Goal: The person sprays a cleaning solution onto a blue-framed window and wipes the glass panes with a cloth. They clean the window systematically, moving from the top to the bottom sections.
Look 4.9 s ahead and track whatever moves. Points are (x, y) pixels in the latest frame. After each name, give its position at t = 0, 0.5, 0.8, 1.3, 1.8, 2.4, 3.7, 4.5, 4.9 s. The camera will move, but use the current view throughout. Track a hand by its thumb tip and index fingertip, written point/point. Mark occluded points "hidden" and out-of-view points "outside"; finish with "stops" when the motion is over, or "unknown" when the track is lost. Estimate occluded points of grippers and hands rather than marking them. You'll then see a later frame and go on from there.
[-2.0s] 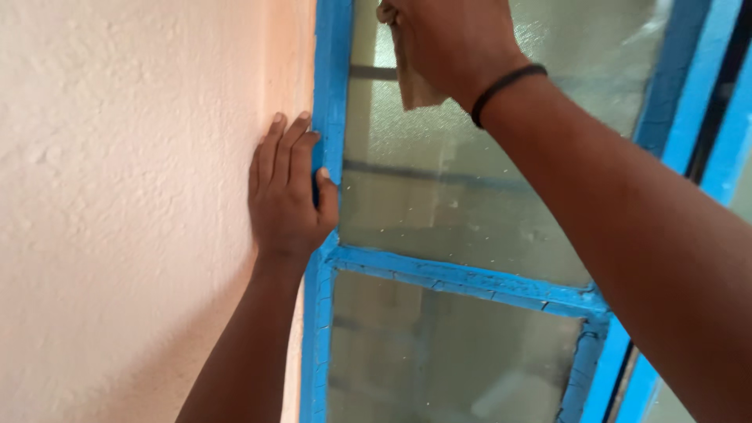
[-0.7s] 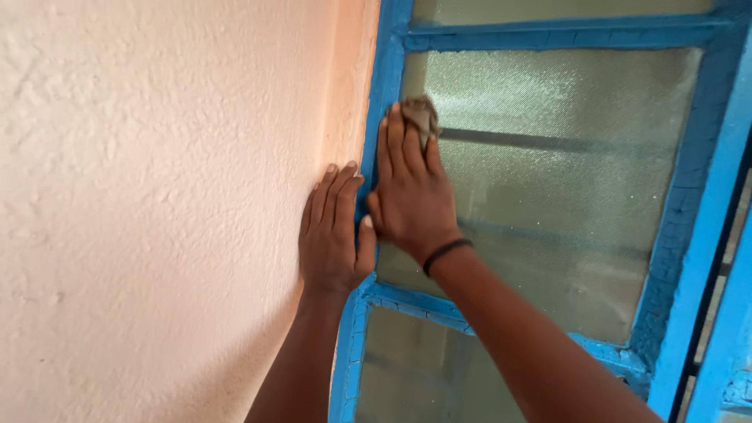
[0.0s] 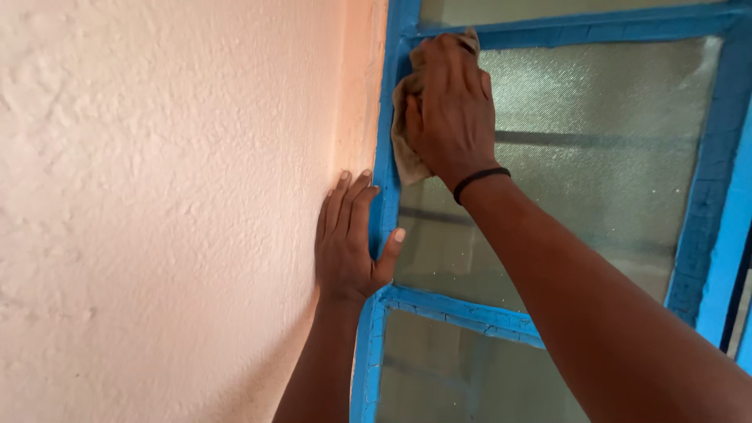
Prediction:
gray-brown cleaning cloth: (428, 100) (421, 96) (424, 132) (421, 212) (429, 208) (491, 78) (512, 88) (489, 173) (481, 230)
left hand: (399, 226)/(376, 187) (396, 225)/(377, 190) (363, 221)/(368, 181) (370, 216)/(371, 186) (358, 220)/(373, 190) stops
right hand: (415, 100)/(424, 57) (408, 102)/(407, 66) (393, 159)/(401, 119) (393, 245)/(394, 219) (389, 246)/(402, 199) (433, 118)/(458, 58) (476, 121)/(494, 61) (444, 218)/(456, 158) (470, 275)/(447, 222)

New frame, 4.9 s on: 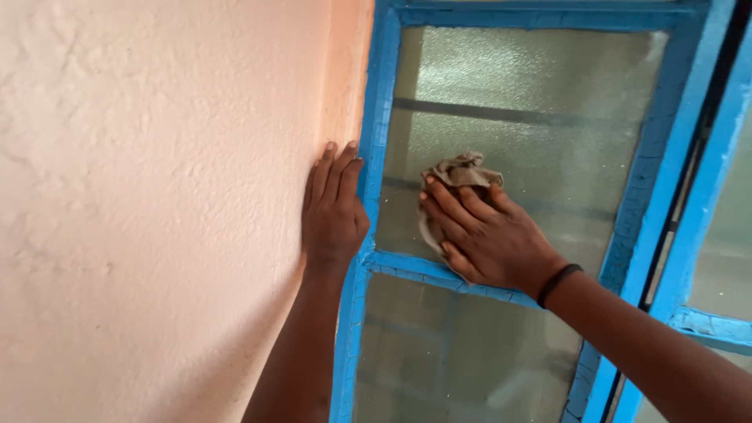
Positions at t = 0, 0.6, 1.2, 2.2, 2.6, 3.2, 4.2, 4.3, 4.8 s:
gray-brown cleaning cloth: (458, 197) (569, 77) (640, 83) (608, 227) (559, 232) (479, 217) (619, 258) (611, 242) (648, 67)
right hand: (447, 238)/(428, 190) (525, 114)/(556, 43) (631, 110)/(661, 55) (563, 249)/(587, 196) (516, 266)/(534, 210) (438, 261)/(441, 202) (576, 286)/(584, 229) (568, 265)/(577, 209) (604, 98)/(636, 28)

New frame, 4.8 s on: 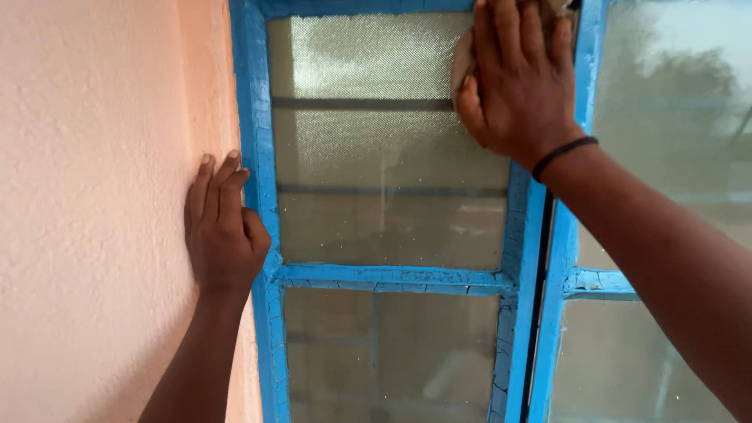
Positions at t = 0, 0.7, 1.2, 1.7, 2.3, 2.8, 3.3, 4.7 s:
gray-brown cleaning cloth: (508, 47) (467, 35) (299, 51) (349, 40) (424, 39) (282, 37) (358, 32) (302, 35)
right hand: (476, 81)/(491, 9) (422, 45)/(473, 2) (278, 92)/(264, 45) (341, 68)/(324, 41) (402, 69)/(413, 21) (268, 77)/(252, 44) (348, 61)/(337, 40) (273, 95)/(270, 32)

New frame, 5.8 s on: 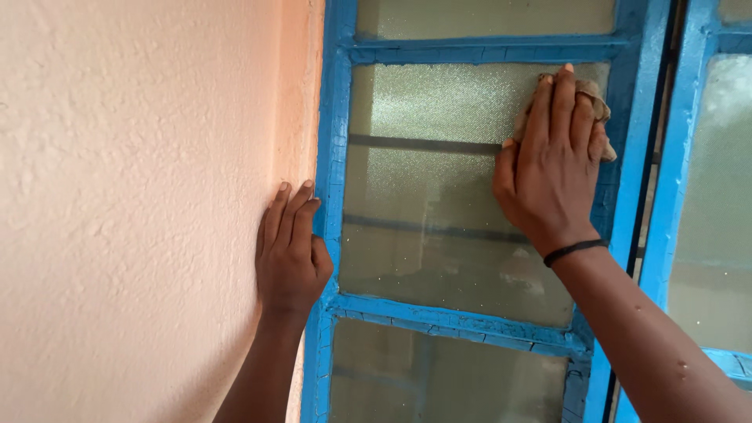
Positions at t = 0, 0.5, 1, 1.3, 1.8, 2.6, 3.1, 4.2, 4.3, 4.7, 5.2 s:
gray-brown cleaning cloth: (569, 115) (443, 131) (382, 169) (430, 168) (585, 169) (409, 190) (376, 229) (555, 264) (533, 272) (400, 294) (374, 298)
right hand: (514, 145)/(549, 83) (390, 163)/(413, 104) (350, 224)/(346, 164) (402, 224)/(396, 163) (529, 191)/(574, 145) (368, 231)/(381, 178) (369, 284)/(343, 238) (491, 270)/(541, 236) (464, 281)/(516, 247) (354, 314)/(377, 274) (363, 336)/(348, 295)

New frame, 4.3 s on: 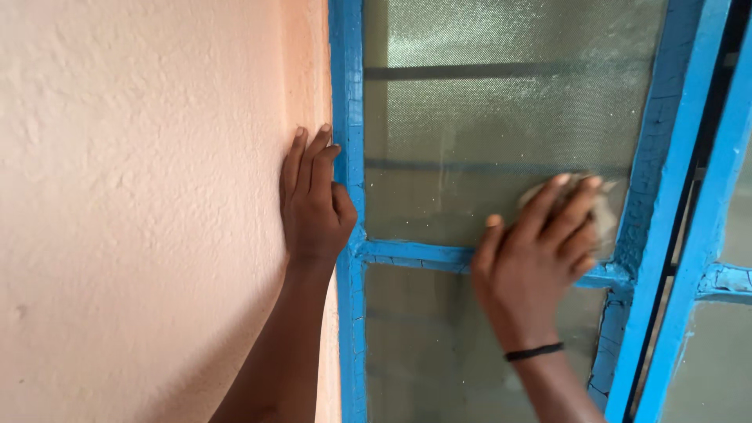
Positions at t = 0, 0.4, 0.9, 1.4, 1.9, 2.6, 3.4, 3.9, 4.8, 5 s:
gray-brown cleaning cloth: (573, 207) (429, 240) (402, 246) (547, 266) (577, 271) (367, 256) (371, 223) (332, 143) (372, 260) (361, 312)
left hand: (323, 182)/(336, 152) (324, 182)/(335, 153) (324, 182)/(336, 153) (322, 182)/(335, 152) (322, 186)/(334, 156) (320, 182)/(335, 157) (324, 176)/(335, 157) (333, 184)/(295, 129) (340, 201)/(307, 144) (341, 190)/(308, 136)
right hand: (496, 222)/(554, 181) (383, 263)/(404, 221) (394, 284)/(376, 244) (521, 283)/(512, 261) (525, 275)/(537, 258) (339, 297)/(351, 243) (361, 252)/(358, 214) (331, 167)/(317, 135) (354, 285)/(346, 256) (357, 348)/(345, 317)

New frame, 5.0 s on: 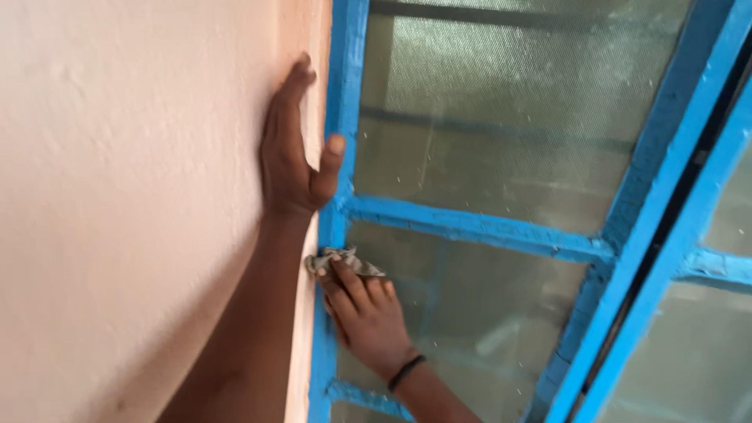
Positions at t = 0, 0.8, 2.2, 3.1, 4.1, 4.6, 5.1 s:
gray-brown cleaning cloth: (343, 266) (493, 268) (358, 271) (345, 351) (390, 405) outside (414, 360)
left hand: (338, 128)/(305, 65) (348, 119)/(324, 81) (339, 178)/(322, 137) (326, 242)/(330, 202) (328, 238)/(330, 206) unknown
right hand: (336, 301)/(326, 269) (480, 288)/(477, 258) (339, 307)/(340, 264) (331, 375)/(327, 339) outside/(377, 403) outside (427, 339)/(407, 330)

